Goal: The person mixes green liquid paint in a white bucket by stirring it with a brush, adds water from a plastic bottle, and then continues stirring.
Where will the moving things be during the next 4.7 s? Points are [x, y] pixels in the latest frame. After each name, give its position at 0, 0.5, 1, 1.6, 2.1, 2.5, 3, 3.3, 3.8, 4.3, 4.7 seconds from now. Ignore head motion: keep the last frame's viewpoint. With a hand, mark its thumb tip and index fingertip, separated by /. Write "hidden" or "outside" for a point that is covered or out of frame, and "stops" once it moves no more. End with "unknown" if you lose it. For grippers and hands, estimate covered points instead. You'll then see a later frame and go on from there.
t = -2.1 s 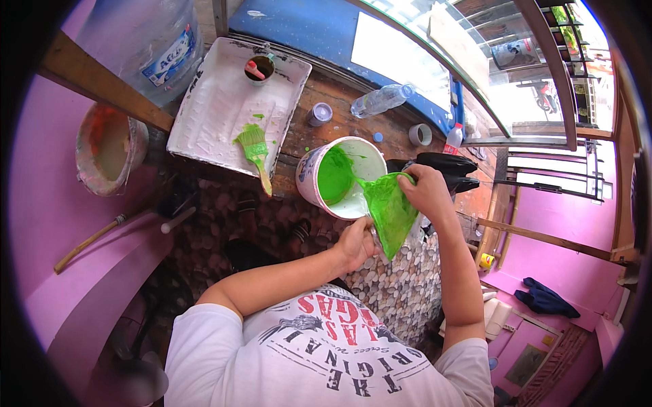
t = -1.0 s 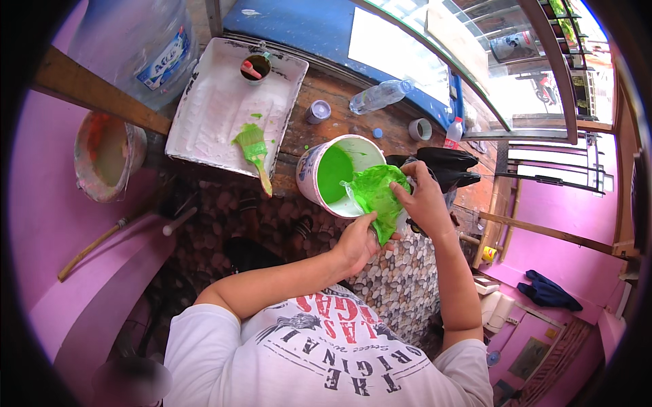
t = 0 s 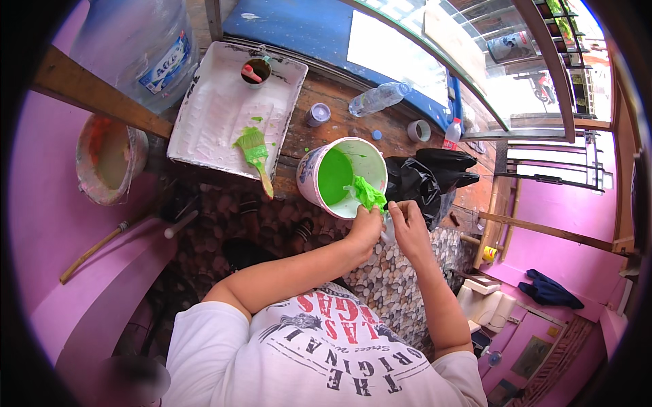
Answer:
clear plastic bag of green paint: [373, 199] [379, 194] [370, 192] [363, 186] [366, 181] [364, 185] [365, 180] [363, 176] [367, 178] [361, 175] [362, 174]
right hand: [392, 205]/[393, 212] [376, 205]/[370, 214] [373, 204]/[365, 210] [367, 197]/[369, 201] [371, 189]/[367, 196] [365, 178]/[363, 186] [367, 184]/[365, 192] [364, 181]/[364, 188] [361, 185]/[371, 188] [360, 178]/[365, 185] [362, 178]/[367, 183]

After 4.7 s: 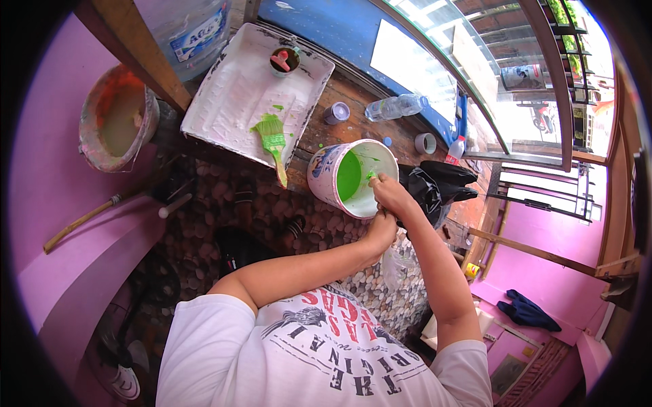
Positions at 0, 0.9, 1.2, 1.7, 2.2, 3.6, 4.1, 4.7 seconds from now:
clear plastic bag of green paint: [372, 177] [380, 190] [374, 185] [377, 204] [426, 206] [413, 196] hidden hidden
crumpled black plastic bag: [426, 192] [426, 192] [426, 192] [426, 192] [426, 192] [418, 190] [413, 188] [418, 196]
left hand: [389, 205]/[396, 216] [385, 204]/[392, 211] [384, 204]/[390, 214] [382, 203]/[390, 212] [410, 252]/[397, 231] [400, 197]/[395, 194] [414, 206]/[408, 193] [389, 122]/[385, 80]
right hand: [371, 181]/[374, 187] [385, 188]/[379, 196] [376, 195]/[379, 199] [372, 191]/[375, 195] [434, 198]/[429, 195] [414, 207]/[417, 201] [407, 197]/[408, 192] [430, 239]/[435, 229]

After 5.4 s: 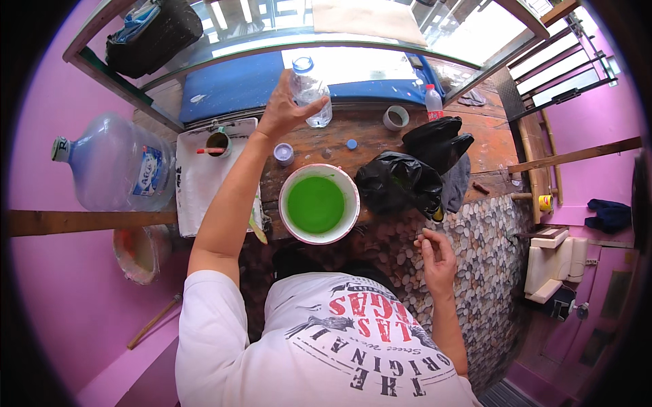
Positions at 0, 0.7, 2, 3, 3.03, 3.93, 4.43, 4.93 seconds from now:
small clear uncapped water bottle: [311, 94] [271, 217] [270, 220] [299, 110] [302, 109] [310, 118] stops
left hand: [327, 102]/[308, 73] [261, 241]/[268, 202] [260, 242]/[261, 210] [312, 120]/[297, 82] [313, 120]/[298, 84] [309, 134]/[283, 99] [262, 176]/[258, 161] [403, 198]/[387, 180]
right hand: [425, 241]/[424, 232] [392, 226]/[390, 214] [383, 219]/[380, 209] [391, 207]/[386, 196] [391, 207]/[386, 196] [450, 195]/[450, 190] [440, 211]/[448, 208] [422, 200]/[425, 196]

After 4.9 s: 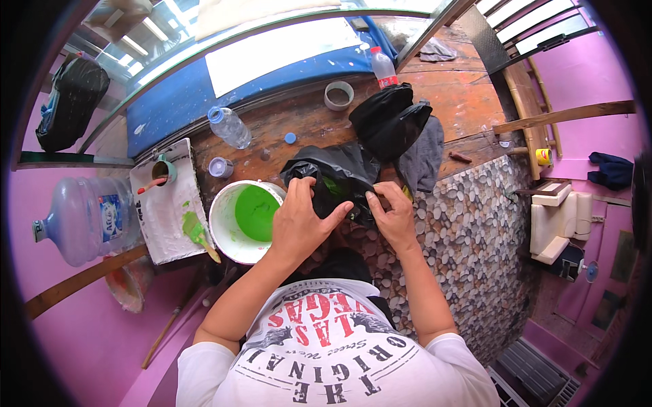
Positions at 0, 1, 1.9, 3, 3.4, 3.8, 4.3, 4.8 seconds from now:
crumpled black plastic bag: [336, 177] [339, 169] [332, 162] [308, 184] stops
thin dark-handled stirring tool: hidden hidden hidden [260, 234] [259, 227] [263, 195] [271, 222] [254, 228]
left hand: [338, 201]/[315, 183] [323, 211]/[314, 210] [334, 200]/[328, 192] [227, 224]/[225, 210] [233, 222]/[230, 207] stops
right hand: [371, 194]/[376, 188] [357, 194]/[359, 193] [364, 179]/[372, 171] [270, 236]/[270, 227] [264, 230]/[267, 220] [268, 203]/[271, 196] [276, 225]/[281, 219] [257, 232]/[263, 224]

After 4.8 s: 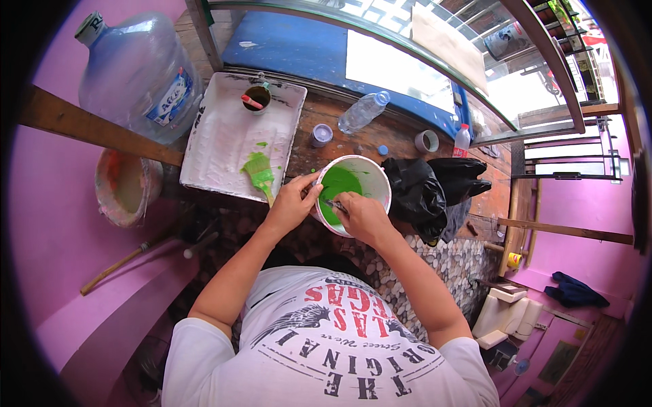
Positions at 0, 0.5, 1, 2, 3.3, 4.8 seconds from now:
thin dark-handled stirring tool: [335, 205] [343, 192] [351, 188] [362, 203] [356, 186] [351, 189]
right hand: [338, 209]/[345, 205] [344, 198]/[350, 194] [350, 196]/[357, 192] [355, 204]/[362, 199] [351, 191]/[356, 183] [347, 194]/[351, 185]

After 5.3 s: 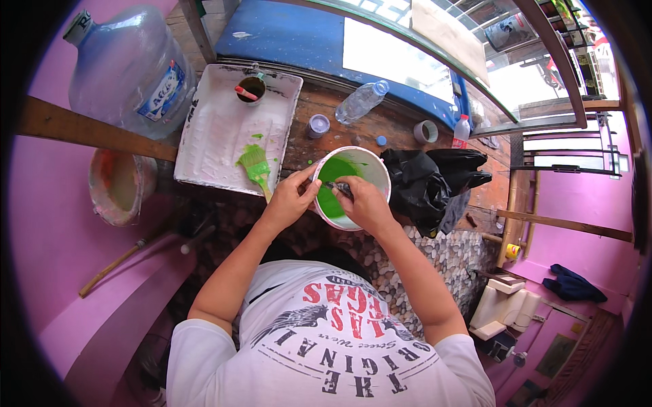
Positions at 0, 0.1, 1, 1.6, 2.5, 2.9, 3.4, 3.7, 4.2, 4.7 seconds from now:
thin dark-handled stirring tool: [340, 188] [349, 181] [355, 182] [351, 184] [358, 190] [330, 190] [351, 173] [361, 187] [346, 183] [342, 195]
right hand: [337, 193]/[342, 184] [344, 186]/[349, 178] [350, 185]/[355, 178] [346, 188]/[351, 182] [352, 193]/[359, 188] [327, 195]/[330, 185] [346, 179]/[350, 168] [358, 192]/[362, 185] [342, 187]/[347, 180] [339, 198]/[346, 195]

